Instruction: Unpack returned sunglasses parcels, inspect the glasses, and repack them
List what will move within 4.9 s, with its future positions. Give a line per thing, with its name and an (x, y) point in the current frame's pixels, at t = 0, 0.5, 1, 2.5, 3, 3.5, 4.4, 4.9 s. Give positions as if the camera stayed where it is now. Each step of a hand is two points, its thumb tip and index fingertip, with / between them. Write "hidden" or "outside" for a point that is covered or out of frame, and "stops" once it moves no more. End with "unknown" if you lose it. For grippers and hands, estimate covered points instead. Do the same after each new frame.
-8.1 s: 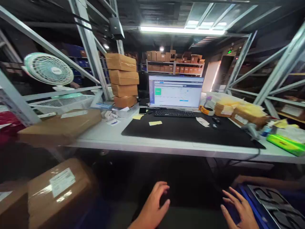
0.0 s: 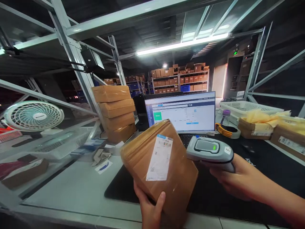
taped brown cardboard parcel: (160, 169) (118, 136) (105, 125) (119, 121) (130, 159) (162, 182) (152, 185) (155, 184)
grey barcode scanner: (211, 153) (288, 171) stops
black utility knife: hidden hidden (234, 142) (218, 143) (196, 139) (137, 129) (170, 204) (185, 224)
left hand: (160, 187)/(136, 177) (107, 138)/(112, 135) (94, 123)/(100, 122) (108, 116)/(111, 117) (111, 163)/(122, 162) (147, 182)/(157, 188) outside/(155, 207) outside/(165, 209)

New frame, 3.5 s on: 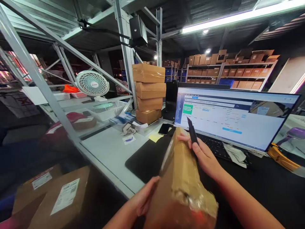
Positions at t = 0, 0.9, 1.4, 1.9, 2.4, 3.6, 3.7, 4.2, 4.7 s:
taped brown cardboard parcel: (180, 188) (174, 195) (179, 198) (170, 203) (149, 200) (150, 185) (151, 184) (156, 175) (155, 171)
black utility knife: hidden outside outside outside hidden (176, 138) (177, 139) (195, 135) (207, 150)
left hand: (163, 177)/(171, 186) outside/(173, 227) outside outside (126, 205)/(143, 188) (168, 162)/(157, 151) (169, 162)/(158, 153) (156, 152)/(154, 151) (148, 142)/(150, 146)
right hand: (192, 144)/(185, 148) outside outside unknown

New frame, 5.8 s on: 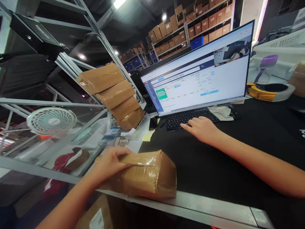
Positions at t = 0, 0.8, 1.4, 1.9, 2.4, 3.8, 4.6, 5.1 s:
taped brown cardboard parcel: (141, 174) (140, 175) (132, 174) (134, 179) (119, 204) (112, 212) (119, 217) (139, 220)
black utility knife: (179, 128) (175, 128) (255, 112) (234, 138) (234, 138) hidden hidden hidden
white wrapping bag: hidden hidden hidden hidden hidden hidden (113, 209) (141, 219)
left hand: (134, 163)/(134, 161) (135, 160)/(128, 165) (135, 158)/(147, 149) (143, 155)/(146, 155) (138, 149)/(137, 153) (85, 223)/outside (83, 221)/outside (106, 208)/(107, 217)
right hand: (191, 129)/(182, 128) (186, 129)/(178, 128) (258, 116)/(261, 113) (176, 173)/(165, 168) (150, 169)/(136, 156) (118, 226)/outside unknown

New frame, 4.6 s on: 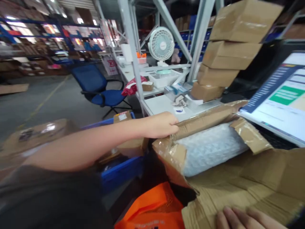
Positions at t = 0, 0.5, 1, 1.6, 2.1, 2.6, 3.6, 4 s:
taped brown cardboard parcel: (214, 159) (234, 180) (232, 176) (218, 160) (204, 158) (208, 135) (176, 116) (175, 116)
white wrapping bag: (210, 148) (210, 173) (216, 171) (202, 161) (204, 158) (272, 162) (227, 143) hidden
blue sunglasses box: hidden hidden (229, 149) hidden hidden outside outside hidden
left hand: (176, 129)/(168, 131) (203, 141)/(197, 147) (198, 128)/(193, 132) (203, 132)/(199, 114) (180, 172)/(167, 135) (186, 135)/(182, 108) (168, 134)/(163, 119) (175, 135)/(153, 120)

